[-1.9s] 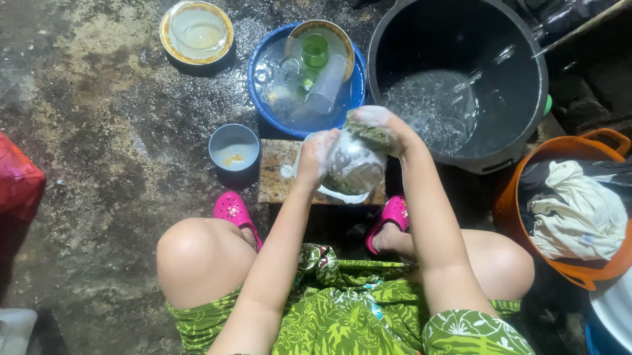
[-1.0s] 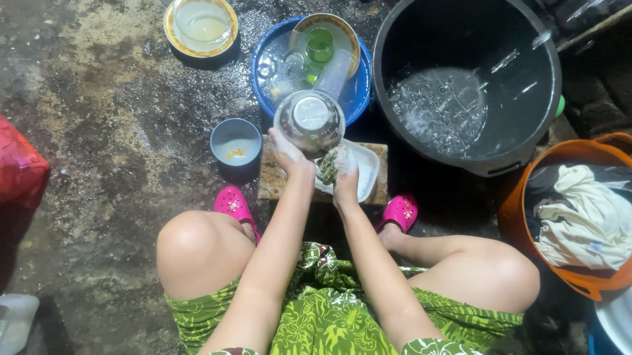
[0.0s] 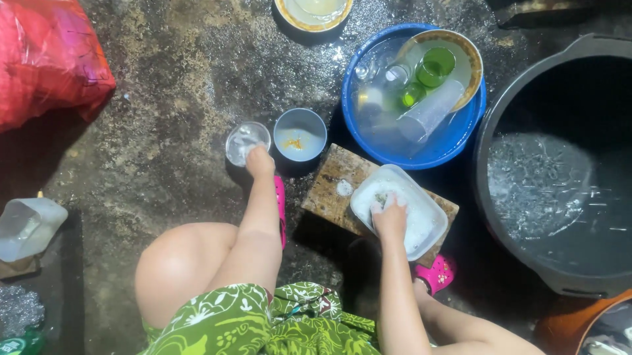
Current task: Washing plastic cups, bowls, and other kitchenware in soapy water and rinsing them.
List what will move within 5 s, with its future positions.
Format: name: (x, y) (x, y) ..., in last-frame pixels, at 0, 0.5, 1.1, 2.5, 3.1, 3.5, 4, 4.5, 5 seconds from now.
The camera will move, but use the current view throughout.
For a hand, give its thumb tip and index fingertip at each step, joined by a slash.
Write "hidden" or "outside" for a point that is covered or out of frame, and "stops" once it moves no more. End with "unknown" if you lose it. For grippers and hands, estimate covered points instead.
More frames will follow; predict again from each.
small steel bowl: (247, 144) (261, 151) stops
light blue plastic bowl: (300, 135) (304, 136) (318, 123) (421, 191) (434, 210) (422, 203) (429, 200) (434, 198) (434, 204)
green scrubbing sponge: (383, 201) (387, 203) (389, 202) (415, 184) (417, 174) (425, 191) (419, 186) (418, 171) (413, 175)
left hand: (263, 151)/(264, 150) (295, 149)/(294, 155) (293, 128)/(287, 123) (396, 168)/(396, 150) (406, 181)/(407, 163) (404, 177)/(403, 162) (402, 172)/(404, 156) (400, 169)/(399, 153) (401, 175)/(402, 158)
right hand: (374, 204)/(390, 191) (376, 206)/(393, 192) (385, 217)/(396, 191) (422, 178)/(424, 172) (410, 177)/(426, 164) (429, 192)/(431, 188) (422, 196)/(424, 182) (413, 180)/(429, 160) (407, 180)/(424, 163)

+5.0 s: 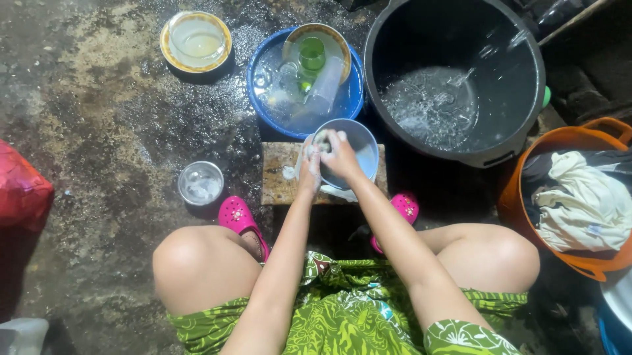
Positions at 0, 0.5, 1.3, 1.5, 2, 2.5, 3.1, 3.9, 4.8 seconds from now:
light blue plastic bowl: (348, 153) (354, 155) (328, 146) (333, 151) (353, 170) (329, 156) (336, 157) (334, 162) (320, 142)
green scrubbing sponge: (325, 143) (329, 146) (347, 165) (357, 150) (339, 134) (339, 128) (328, 147) (367, 165) (315, 165)
left hand: (316, 147)/(314, 137) (322, 151)/(320, 142) (302, 145)/(295, 135) (309, 147)/(304, 135) (326, 162)/(328, 167) (310, 156)/(310, 144) (317, 155)/(306, 144) (295, 150)/(313, 149) (296, 144)/(304, 156)
right hand: (323, 149)/(328, 130) (328, 148)/(336, 135) (328, 173)/(331, 166) (350, 157)/(363, 141) (342, 144)/(334, 140) (342, 139)/(337, 119) (320, 153)/(323, 137) (363, 148)/(355, 146) (302, 174)/(312, 157)

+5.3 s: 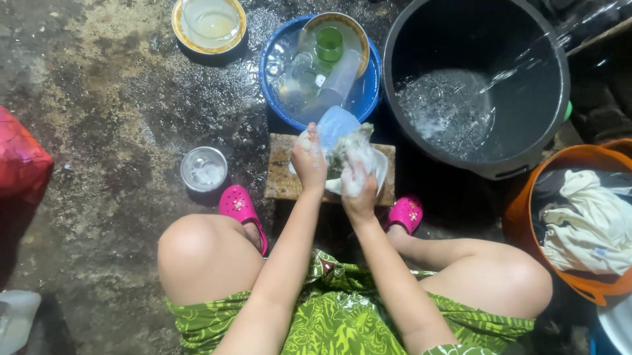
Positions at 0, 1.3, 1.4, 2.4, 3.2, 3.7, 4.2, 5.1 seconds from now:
light blue plastic bowl: (337, 132) (357, 143) (343, 141) (339, 121) (351, 136) (345, 132) (360, 125) (346, 157)
green scrubbing sponge: (351, 148) (384, 119) (365, 142) (373, 156) (344, 138) (375, 138) (351, 155) (385, 138)
left hand: (313, 124)/(322, 140) (317, 127)/(332, 128) (300, 131)/(315, 127) (288, 128)/(307, 119) (339, 148)/(341, 143) (322, 134)/(331, 126) (324, 141)/(348, 133) (299, 124)/(313, 125)
right hand: (347, 169)/(349, 153) (385, 115)/(380, 109) (377, 135)/(378, 120) (360, 154)/(387, 133) (337, 129)/(342, 117) (383, 125)/(386, 110) (332, 162)/(329, 149) (356, 134)/(356, 134)

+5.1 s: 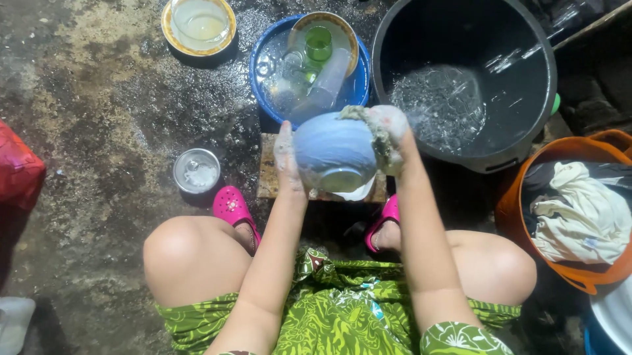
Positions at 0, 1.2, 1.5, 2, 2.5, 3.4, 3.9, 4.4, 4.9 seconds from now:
light blue plastic bowl: (335, 152) (265, 120) (220, 132) (212, 134) (217, 130) stops
green scrubbing sponge: (373, 133) (328, 167) (313, 175) (312, 172) (312, 173) (327, 136) (327, 131) (339, 128) (322, 141)
small clear dish: (268, 65) (268, 65) (268, 65) (268, 65) (263, 54) (303, 88) (312, 142) (322, 141) (316, 145)
left hand: (289, 121)/(303, 122) (223, 129)/(228, 141) (217, 123)/(219, 127) (243, 123)/(233, 116) (268, 81)/(260, 76) (277, 94)/(304, 83) (313, 126)/(336, 121) (327, 141)/(334, 122) (327, 125)/(347, 120)
right hand: (345, 130)/(346, 130) (341, 151)/(334, 150) (303, 187)/(312, 165) (304, 184)/(311, 165) (304, 182)/(310, 166) (334, 118)/(329, 122) (334, 120)/(349, 105) (349, 125)/(358, 105) (314, 136)/(322, 115)

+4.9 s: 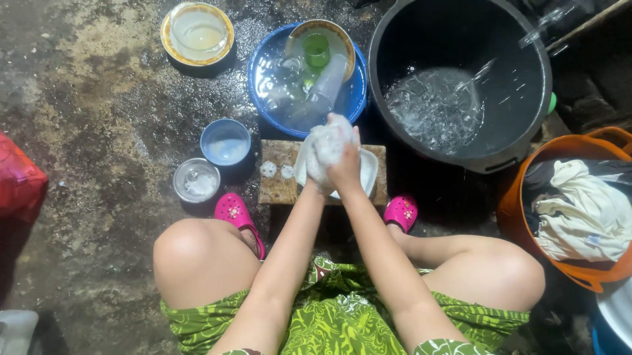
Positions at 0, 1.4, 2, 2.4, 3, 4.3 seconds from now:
green scrubbing sponge: (328, 146) (359, 133) (361, 151) (355, 156) (341, 136) (356, 148)
small clear dish: (324, 150) (347, 152) (351, 157) (340, 150) (337, 148) (343, 154)
left hand: (332, 130)/(351, 125) (349, 147)/(359, 137) (352, 153)/(355, 130) (342, 138)/(333, 126) (319, 134)/(343, 124) (329, 143)/(346, 129)
right hand: (321, 141)/(328, 121) (373, 125)/(373, 114) (369, 125)/(364, 124) (368, 128)/(363, 128) (341, 130)/(353, 122) (347, 151)/(370, 136)

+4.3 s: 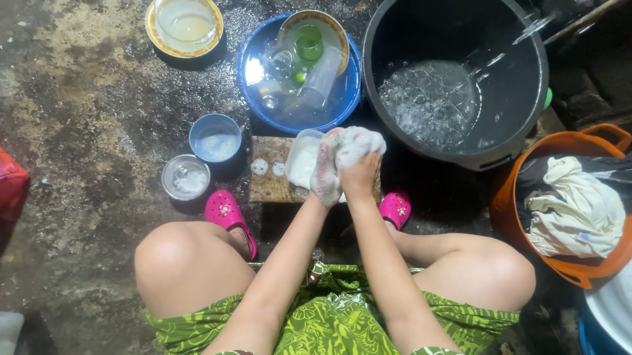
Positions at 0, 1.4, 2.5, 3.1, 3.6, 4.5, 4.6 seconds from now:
green scrubbing sponge: (351, 148) (330, 154) (345, 130) (355, 124) (344, 153) (357, 153) (366, 151)
small clear dish: (338, 156) (328, 146) (344, 157) (349, 161) (334, 156) (343, 160) (344, 156)
left hand: (323, 143)/(340, 129) (310, 135)/(335, 119) (341, 149)/(347, 149) (351, 153)/(351, 138) (328, 139)/(341, 128) (331, 134)/(342, 142) (329, 131)/(334, 138)
right hand: (341, 151)/(365, 136) (319, 169)/(329, 144) (345, 127)/(343, 121) (357, 120)/(359, 112) (334, 155)/(342, 140) (353, 145)/(354, 135) (361, 140)/(363, 133)

